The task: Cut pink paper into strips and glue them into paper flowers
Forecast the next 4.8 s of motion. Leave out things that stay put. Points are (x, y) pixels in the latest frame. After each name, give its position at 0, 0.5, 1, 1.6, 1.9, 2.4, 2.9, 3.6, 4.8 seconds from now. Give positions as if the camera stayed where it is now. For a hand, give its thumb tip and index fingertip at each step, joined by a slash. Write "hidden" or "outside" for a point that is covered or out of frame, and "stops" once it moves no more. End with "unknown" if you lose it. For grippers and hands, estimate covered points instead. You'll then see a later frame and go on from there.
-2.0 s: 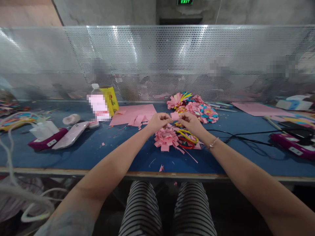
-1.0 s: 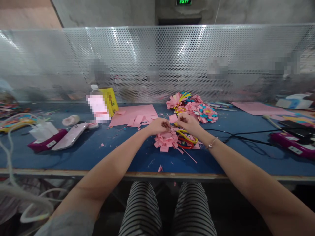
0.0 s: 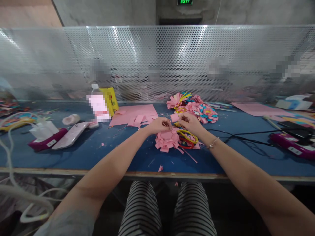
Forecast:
pink paper flower: (167, 140) (166, 141) (163, 132) (161, 118) (161, 110) (168, 109) (171, 113) (174, 117) (172, 116)
small pink paper piece: (175, 118) (187, 108) (187, 107) (183, 112) (171, 130) (170, 123) hidden hidden hidden
left hand: (170, 130)/(171, 128) (172, 131)/(172, 128) (163, 125)/(162, 118) (157, 112)/(155, 109) (155, 107)/(150, 104) (160, 109)/(156, 105) (163, 112)/(160, 107) (166, 114)/(163, 109) (165, 114)/(160, 110)
right hand: (179, 120)/(181, 121) (189, 111)/(192, 112) (190, 110)/(194, 112) (186, 116)/(189, 116) (175, 132)/(176, 130) (173, 126)/(175, 125) (174, 124)/(175, 122) stops

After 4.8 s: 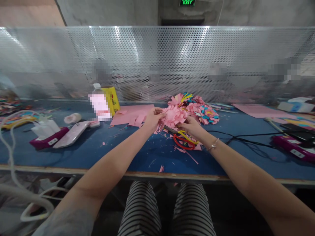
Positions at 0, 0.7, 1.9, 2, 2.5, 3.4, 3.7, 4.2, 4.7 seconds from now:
pink paper flower: (174, 117) (175, 119) (174, 119) (175, 120) (175, 125) (174, 120) (173, 119) (173, 117) (175, 120)
left hand: (166, 114)/(162, 110) (168, 115)/(163, 112) (167, 115)/(163, 112) (168, 116)/(164, 113) (171, 118)/(168, 116) unknown
right hand: (176, 125)/(177, 122) (176, 126)/(174, 120) (176, 127)/(174, 121) (176, 128)/(173, 122) (178, 130)/(176, 129) (175, 128)/(173, 123) (175, 126)/(177, 123) (175, 126)/(176, 124) (175, 129)/(174, 125)

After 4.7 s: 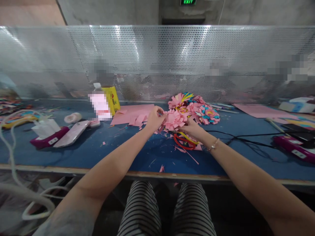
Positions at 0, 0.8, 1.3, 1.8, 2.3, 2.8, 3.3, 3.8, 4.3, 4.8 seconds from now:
pink paper flower: (175, 120) (174, 119) (174, 118) (174, 118) (175, 120) (175, 120) (176, 121) (176, 122) (176, 123) (178, 128)
left hand: (166, 113)/(163, 113) (164, 113)/(162, 112) (163, 112)/(161, 111) (164, 113)/(162, 112) (165, 113)/(163, 113) (165, 113)/(163, 113) (166, 114)/(164, 114) (167, 115)/(166, 115) (168, 115)/(166, 115) (171, 119)/(170, 118)
right hand: (175, 129)/(174, 124) (175, 128)/(176, 124) (175, 126)/(176, 126) (175, 127)/(176, 127) (174, 129)/(173, 127) (175, 129)/(173, 126) (175, 130)/(173, 126) (174, 133)/(172, 124) (174, 133)/(171, 124) (173, 137)/(169, 134)

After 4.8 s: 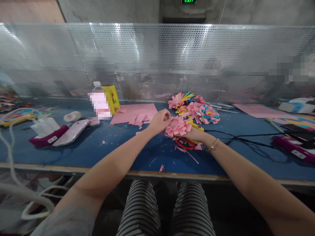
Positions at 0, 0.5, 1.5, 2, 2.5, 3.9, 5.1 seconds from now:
pink paper flower: (178, 127) (178, 128) (177, 129) (178, 128) (176, 123) (174, 114) (173, 113)
left hand: (172, 118)/(170, 118) (172, 119)/(171, 118) (172, 122)/(171, 122) (172, 122)/(172, 121) (166, 114)/(168, 114) unknown
right hand: (173, 137)/(169, 133) (173, 136)/(170, 135) (173, 136)/(172, 137) (173, 136)/(171, 136) (173, 132)/(170, 130) (176, 123)/(175, 120) (177, 122)/(179, 118)

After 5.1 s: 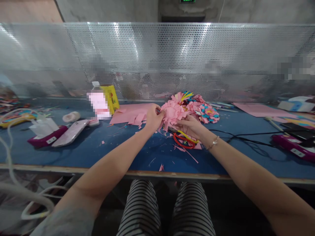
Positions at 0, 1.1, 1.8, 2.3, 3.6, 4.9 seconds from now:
right hand: (177, 121)/(179, 117) (176, 123)/(178, 120) (174, 126)/(173, 123) (173, 127)/(172, 123) (172, 129)/(170, 129) (174, 126)/(175, 125)

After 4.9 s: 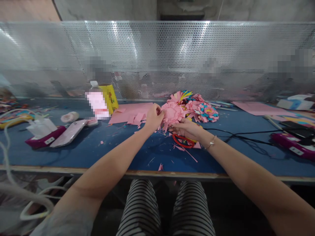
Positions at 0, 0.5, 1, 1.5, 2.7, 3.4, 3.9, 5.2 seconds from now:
pink paper flower: (173, 113) (173, 114) (173, 114) (173, 117) (174, 121) (176, 123) (175, 120) (172, 112)
left hand: (163, 111)/(161, 112) (163, 111)/(160, 111) (163, 111)/(161, 111) (164, 112)/(162, 113) (166, 115)/(164, 115) (168, 118)/(166, 119) (166, 114)/(164, 115) (163, 109)/(160, 111)
right hand: (173, 125)/(174, 124) (175, 117)/(172, 124) (174, 122)/(175, 124) (170, 126)/(169, 129) (169, 131)/(170, 137) (169, 133)/(170, 140) (169, 130)/(170, 135) (170, 126)/(171, 125)

